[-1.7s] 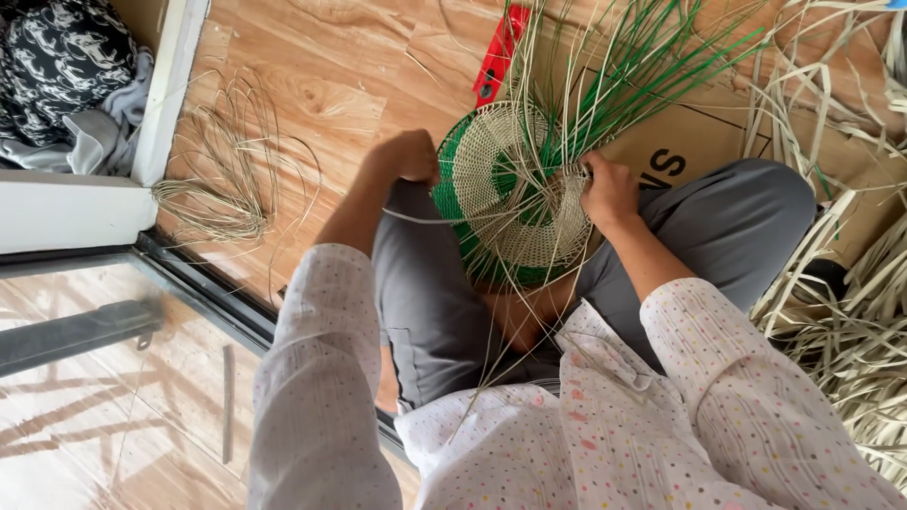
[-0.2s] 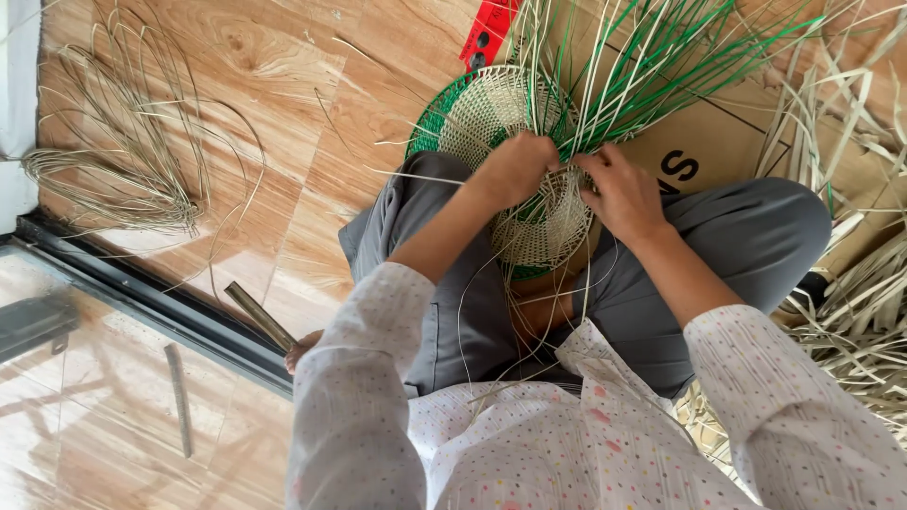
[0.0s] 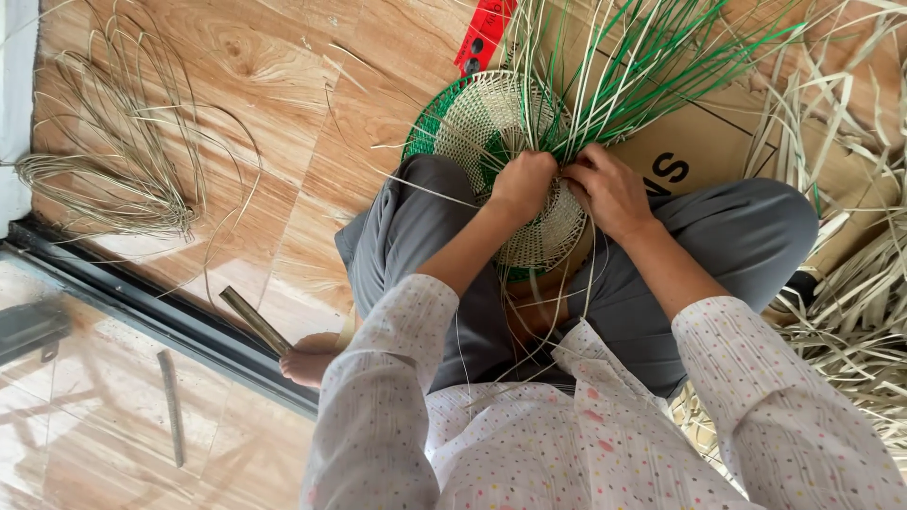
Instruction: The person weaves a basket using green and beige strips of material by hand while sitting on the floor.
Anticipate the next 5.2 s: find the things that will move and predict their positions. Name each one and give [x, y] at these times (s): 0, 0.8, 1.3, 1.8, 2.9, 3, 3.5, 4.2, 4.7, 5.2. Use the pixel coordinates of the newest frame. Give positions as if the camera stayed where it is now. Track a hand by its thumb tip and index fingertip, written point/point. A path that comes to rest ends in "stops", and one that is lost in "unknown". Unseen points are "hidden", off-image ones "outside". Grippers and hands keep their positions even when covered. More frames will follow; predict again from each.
left hand: [541, 179]/[542, 182] [558, 164]/[559, 161] [571, 164]/[569, 157] [561, 167]/[570, 162] [565, 159]/[571, 158] [563, 160]/[571, 154] [562, 163]/[570, 156] [569, 152]/[566, 149] [574, 163]/[570, 163] [571, 147]/[564, 148]
right hand: [571, 176]/[567, 173] [598, 153]/[603, 150] [594, 146]/[597, 134] [591, 145]/[605, 135] [578, 173]/[571, 161] [577, 173]/[572, 162] [578, 174]/[580, 167] [587, 152]/[596, 147] [588, 146]/[597, 141] [579, 176]/[576, 165]

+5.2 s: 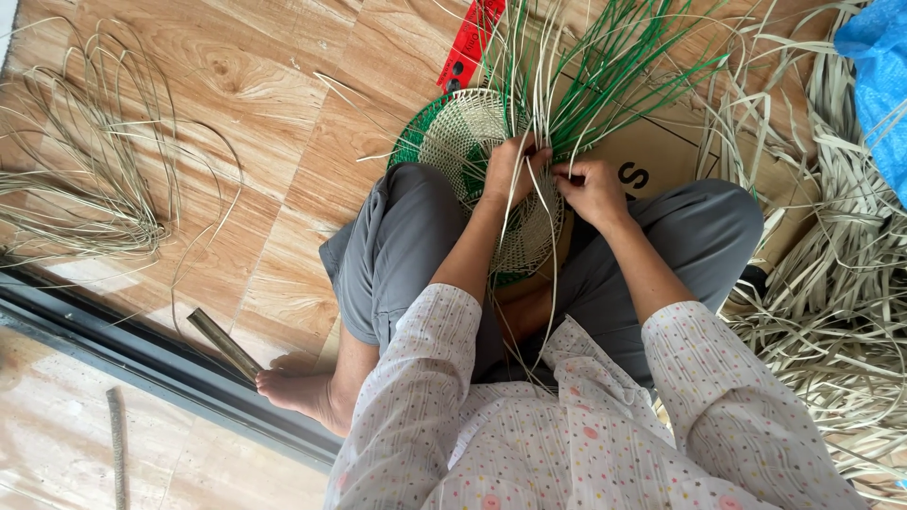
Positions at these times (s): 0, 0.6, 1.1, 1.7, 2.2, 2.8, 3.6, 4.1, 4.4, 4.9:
left hand: [546, 151]/[539, 152] [544, 148]/[542, 151] [541, 151]/[542, 147] [540, 150]/[543, 138] [535, 158]/[541, 156] [533, 147]/[535, 144] [532, 164]/[538, 165] [531, 169]/[533, 170] stops
right hand: [555, 178]/[551, 168] [548, 162]/[555, 151] [546, 176]/[543, 168] [546, 170]/[543, 162] [561, 152]/[561, 147] [546, 171]/[542, 162] [548, 172]/[548, 165] [541, 166]/[543, 160] [544, 161]/[548, 152] [551, 165]/[559, 154]

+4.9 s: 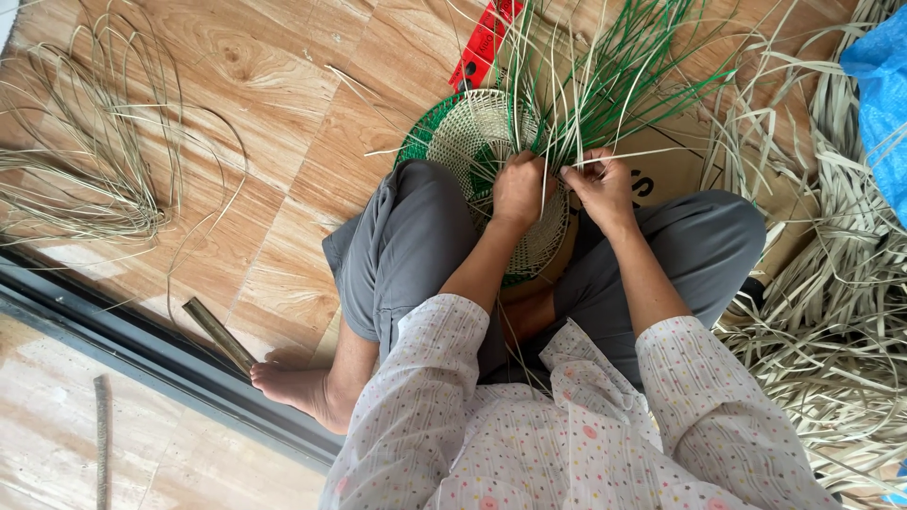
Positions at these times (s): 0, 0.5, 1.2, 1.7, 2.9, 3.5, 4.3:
left hand: [544, 176]/[542, 175] [544, 176]/[544, 174] [557, 173]/[560, 150] [527, 87]/[532, 86] [609, 243]/[594, 219] [531, 261]/[524, 222] [520, 252]/[522, 221]
right hand: [561, 172]/[569, 160] [554, 168]/[571, 157] [573, 161]/[578, 130] [653, 269]/[652, 240] [605, 190]/[599, 178] [537, 204]/[536, 196] [539, 210]/[543, 204]

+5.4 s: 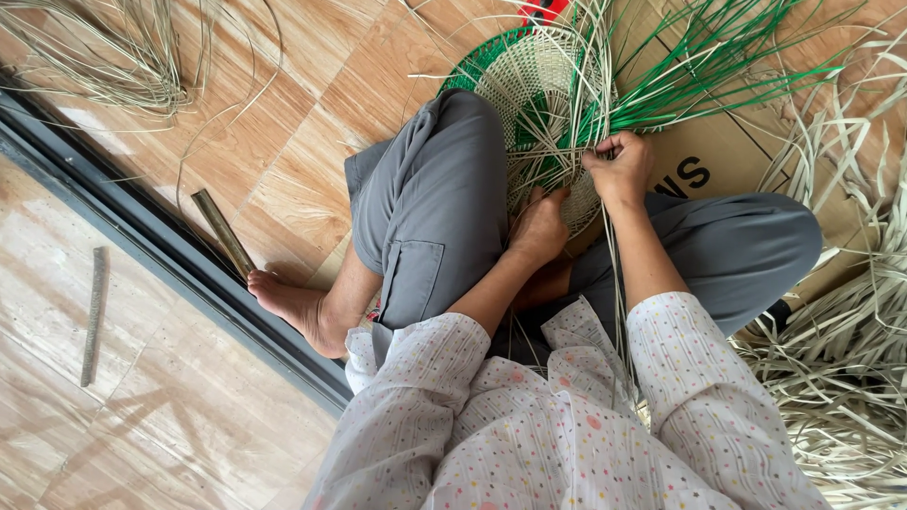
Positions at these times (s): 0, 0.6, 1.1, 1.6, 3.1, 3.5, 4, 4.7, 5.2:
left hand: [552, 222]/[564, 191] [565, 214]/[579, 173] [571, 209]/[586, 175] [568, 170]/[581, 152] [558, 172]/[563, 163] [567, 159]/[568, 175] [569, 171]/[568, 184] [563, 164]/[559, 178] [476, 83]/[458, 66]
right hand: [586, 156]/[597, 149] [593, 161]/[603, 153] [592, 157]/[606, 153] [602, 165]/[609, 158] [592, 165]/[589, 158] stops

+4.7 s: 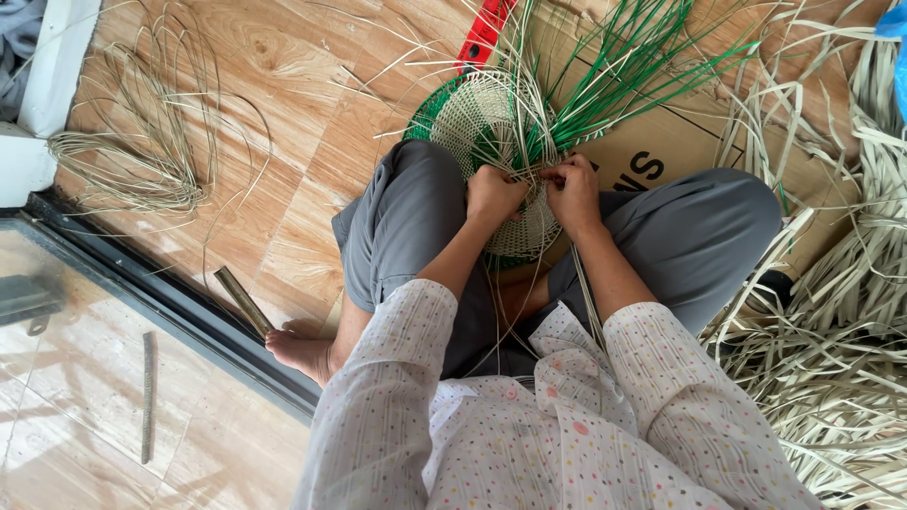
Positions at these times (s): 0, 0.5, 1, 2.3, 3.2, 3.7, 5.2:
left hand: [517, 187]/[513, 201] [421, 136]/[405, 126] [372, 183]/[368, 193] [555, 152]/[554, 143] [555, 158]/[553, 157] stops
right hand: [552, 178]/[542, 173] [551, 180]/[544, 172] [553, 179]/[546, 174] [571, 166]/[574, 163] [579, 152]/[576, 153] [567, 157]/[559, 146] [574, 146]/[572, 144]

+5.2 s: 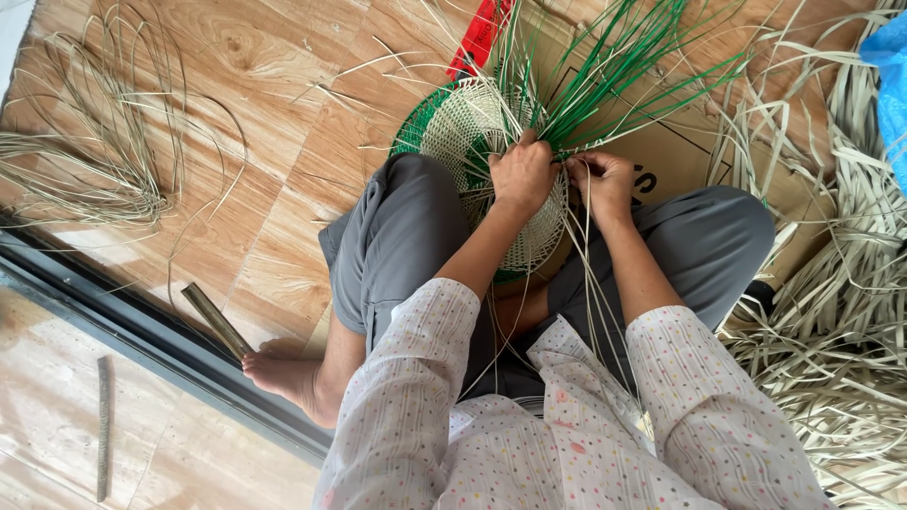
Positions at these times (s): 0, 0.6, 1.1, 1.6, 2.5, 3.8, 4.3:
left hand: [557, 169]/[546, 164] [556, 169]/[546, 164] [557, 168]/[547, 163] [557, 165]/[546, 158] [573, 154]/[559, 159] [535, 159]/[534, 165] [535, 166]/[532, 169]
right hand: [570, 158]/[568, 156] [574, 162]/[564, 158] [571, 162]/[570, 164] [574, 153]/[571, 156] [560, 167]/[573, 171] [554, 153]/[555, 151] [550, 151]/[553, 149]

